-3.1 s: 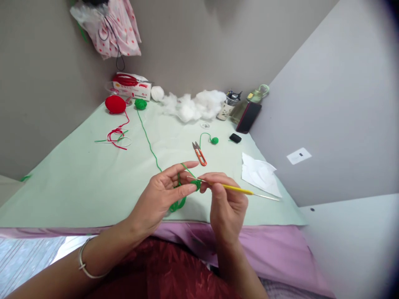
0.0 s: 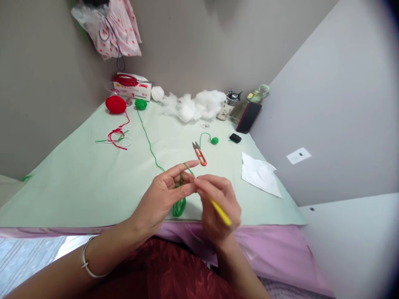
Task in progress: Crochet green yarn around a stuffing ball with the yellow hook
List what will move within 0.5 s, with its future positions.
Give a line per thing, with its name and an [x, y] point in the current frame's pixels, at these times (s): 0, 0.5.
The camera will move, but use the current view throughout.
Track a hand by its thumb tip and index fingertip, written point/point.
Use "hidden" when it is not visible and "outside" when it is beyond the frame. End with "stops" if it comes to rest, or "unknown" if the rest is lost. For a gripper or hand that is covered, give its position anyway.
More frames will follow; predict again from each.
yellow crochet hook: [221, 213] [235, 189]
right hand: [203, 189]/[195, 183] [213, 182]/[205, 180]

